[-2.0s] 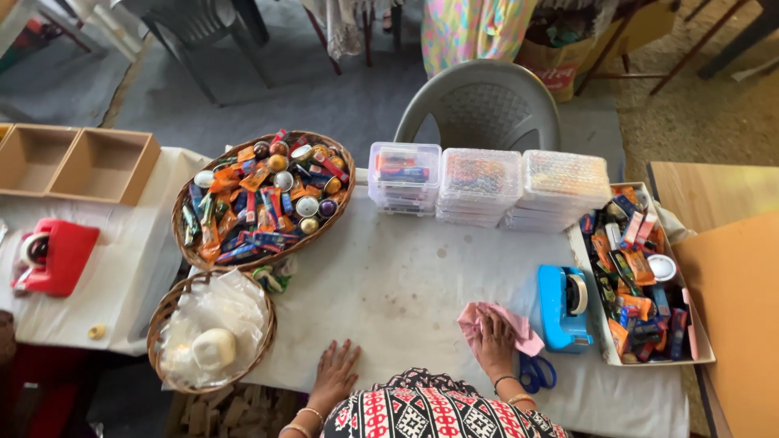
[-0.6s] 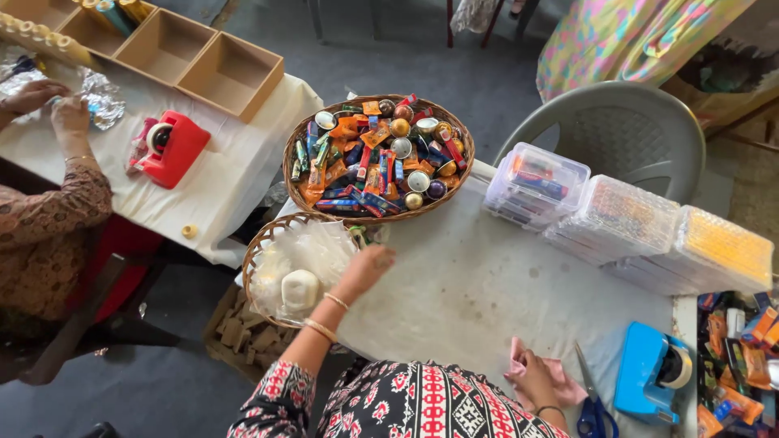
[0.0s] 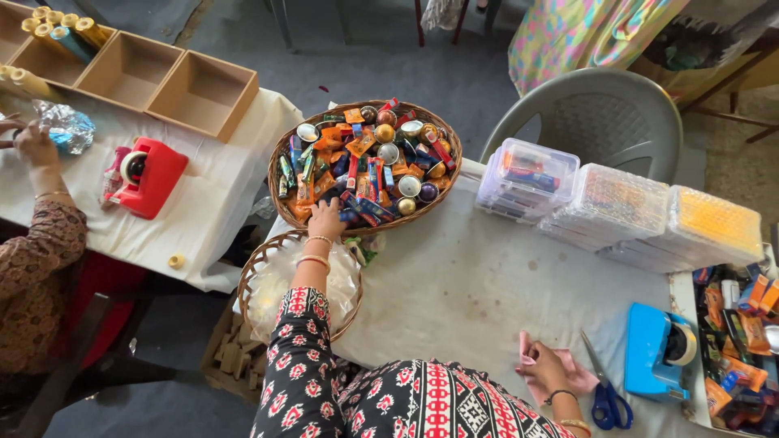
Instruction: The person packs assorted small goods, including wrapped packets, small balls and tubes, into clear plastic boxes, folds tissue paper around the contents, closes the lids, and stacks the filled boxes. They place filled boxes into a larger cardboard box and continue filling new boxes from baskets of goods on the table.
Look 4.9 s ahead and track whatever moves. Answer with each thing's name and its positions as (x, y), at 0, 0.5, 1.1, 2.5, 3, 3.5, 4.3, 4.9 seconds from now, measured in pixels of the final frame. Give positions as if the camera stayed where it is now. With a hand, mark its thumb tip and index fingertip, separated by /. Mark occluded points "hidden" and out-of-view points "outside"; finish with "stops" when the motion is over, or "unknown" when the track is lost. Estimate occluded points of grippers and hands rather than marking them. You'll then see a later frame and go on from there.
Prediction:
pink cloth: (554, 369) (555, 370) (557, 370) (558, 374) (499, 326) (459, 341) (468, 342) (504, 325)
orange wrapped packet: (363, 185) (363, 185) (363, 185) (363, 187) (438, 305) (453, 329) (459, 331) (498, 305)
left hand: (346, 225)/(336, 201) (354, 232)/(335, 203) (370, 200)/(360, 186) (361, 192)/(353, 186) (427, 303)/(430, 290) (457, 334)/(459, 327) (455, 314)/(453, 313) (437, 287)/(436, 284)
right hand: (515, 371)/(531, 357) (516, 372)/(532, 359) (517, 374)/(534, 362) (524, 374)/(542, 363) (487, 332)/(498, 320) (457, 349)/(453, 338) (471, 349)/(466, 345) (508, 312)/(506, 311)

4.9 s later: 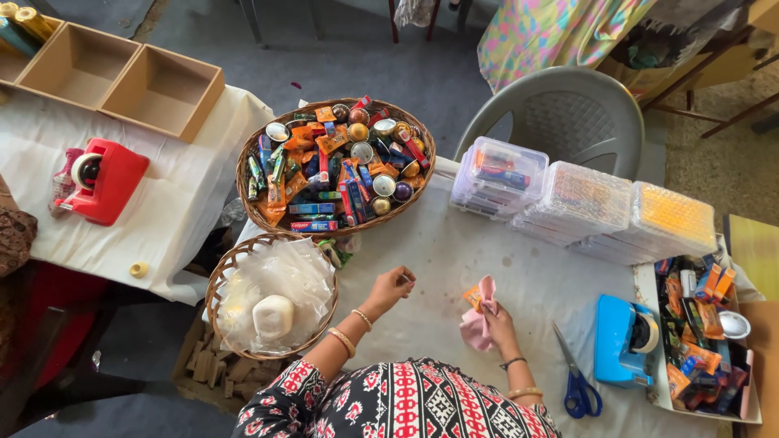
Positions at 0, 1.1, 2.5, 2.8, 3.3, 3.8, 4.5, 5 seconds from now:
pink cloth: (480, 316) (472, 354) (519, 316) (516, 317) (492, 348) (502, 343) (455, 325) (471, 317)
miniature dark green bottle: (326, 195) (326, 195) (326, 195) (326, 195) (326, 195) (323, 194) (441, 317) (446, 303)
left hand: (413, 283)/(412, 280) (342, 194)/(332, 178) (397, 271)/(396, 261) (353, 227)/(350, 217) (320, 201)/(318, 187) (322, 196)/(315, 188) (446, 315)/(443, 305) (452, 292)/(433, 295)
right hand: (483, 304)/(481, 302) (478, 365)/(479, 356) (511, 309)/(523, 304) (512, 310)/(525, 302) (487, 363)/(491, 350) (502, 345)/(501, 342) (446, 330)/(441, 318) (456, 319)/(458, 310)

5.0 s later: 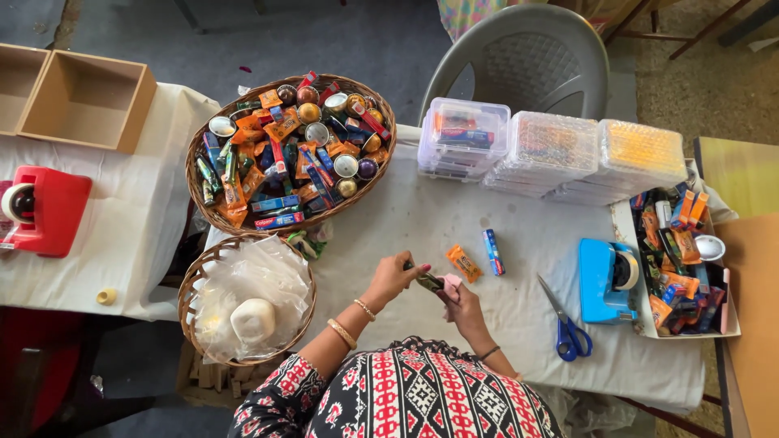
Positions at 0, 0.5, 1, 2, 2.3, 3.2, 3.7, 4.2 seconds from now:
pink cloth: (452, 288) (445, 286) (477, 308) stops
miniature dark green bottle: (425, 279) (428, 274) (439, 246) (443, 237) stops
left hand: (429, 267)/(411, 273) (439, 279)/(429, 276) (446, 242)/(440, 234) (393, 275)/(392, 255) (360, 240)/(357, 234) (289, 193)/(281, 187) (310, 196)/(281, 165) (283, 193)/(283, 181)
right hand: (437, 293)/(439, 284) (428, 295)/(438, 285) (471, 311)/(478, 306) (472, 326)/(482, 320) (472, 324)/(481, 317) stops

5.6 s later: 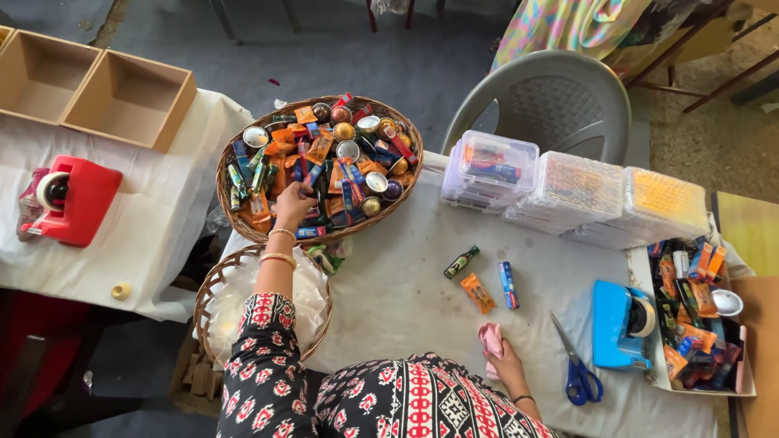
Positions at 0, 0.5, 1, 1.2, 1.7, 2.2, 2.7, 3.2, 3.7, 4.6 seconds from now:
pink cloth: (491, 343) (491, 345) (494, 345) (490, 343) (472, 329) (474, 328) (495, 353) (530, 371) (536, 378) (557, 329)
gold round capsule: (371, 206) (374, 209) (377, 214) (406, 268) (462, 339) (471, 347) (489, 346) (497, 279) (491, 272) (491, 272)
left hand: (316, 202)/(310, 193) (374, 210)/(380, 206) (378, 226)/(381, 207) (409, 280)/(410, 260) (472, 355)/(472, 332) (483, 371)/(481, 339) (498, 361)/(502, 336) (499, 287)/(504, 273) (468, 335)/(477, 314) (408, 376)/(414, 346)
right hand: (484, 350)/(492, 346) (483, 350)/(494, 343) (493, 341)/(494, 336) (487, 343)/(490, 333) (475, 331)/(465, 332) (480, 345)/(468, 331) (490, 351)/(485, 354) (528, 380)/(524, 383) (543, 385)/(533, 386) (551, 336)/(567, 328)

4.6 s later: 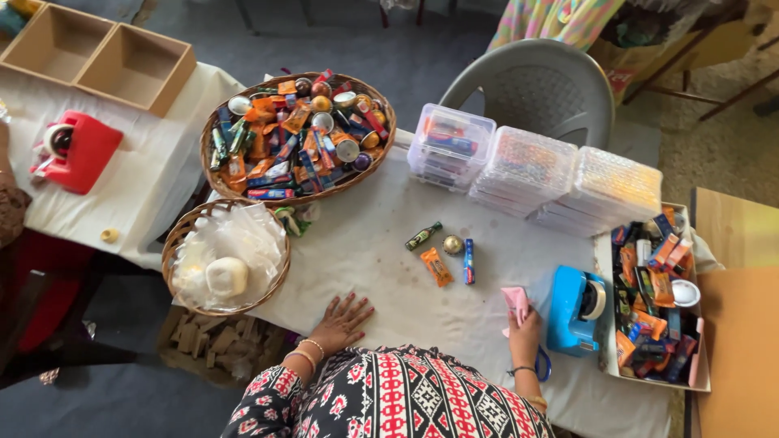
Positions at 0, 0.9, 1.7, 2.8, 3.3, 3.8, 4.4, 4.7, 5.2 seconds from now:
small clear plastic bag: hidden hidden (254, 226) (418, 277) (437, 313) (459, 292) (439, 290) (442, 294) (442, 282)
left hand: (363, 334)/(372, 308) (329, 307)/(333, 301) (281, 270)/(275, 243) (369, 267)/(365, 245) (437, 287)/(440, 258) (442, 289)/(436, 281) (416, 273)/(409, 279) stops
right hand: (509, 311)/(526, 305) (446, 297)/(449, 288) (271, 220)/(273, 215) (422, 273)/(429, 259) (448, 302)/(458, 290) (488, 294)/(487, 296) (467, 307)/(466, 303) (483, 300)/(476, 302) (459, 307)/(470, 298)

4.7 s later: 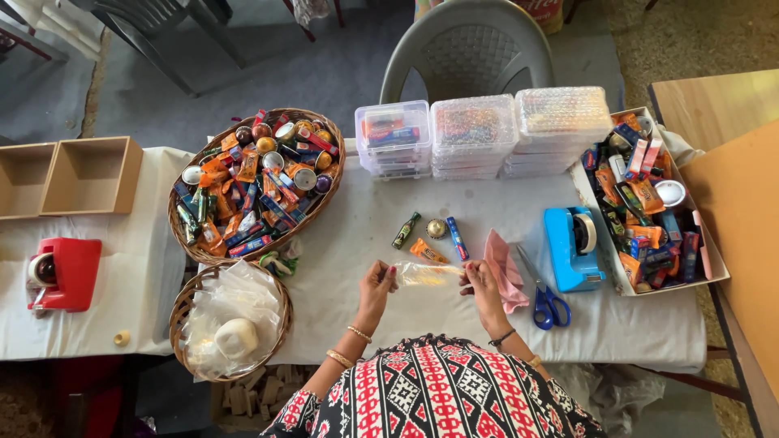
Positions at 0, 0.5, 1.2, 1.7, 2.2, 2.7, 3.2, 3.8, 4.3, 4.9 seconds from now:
small clear plastic bag: (428, 276) (424, 265) (422, 273) (419, 271) (420, 270) (420, 276) (422, 272) (419, 264) (411, 265) (404, 267)
left hand: (394, 267)/(392, 276) (395, 271)/(393, 277) (405, 281)/(399, 285) (403, 282)/(397, 286) (401, 281)/(397, 286) (396, 281)/(393, 286) (393, 279)/(393, 272) (406, 290)/(388, 258) (400, 298)/(398, 256) (389, 292)/(383, 257)
right hand: (469, 267)/(465, 272) (449, 282)/(458, 270) (453, 283)/(456, 281) (459, 282)/(465, 275) (459, 285)/(461, 281) (451, 284)/(445, 286) (450, 282)/(421, 273) (465, 259)/(418, 262) (442, 258)/(412, 268) (462, 249)/(468, 240)

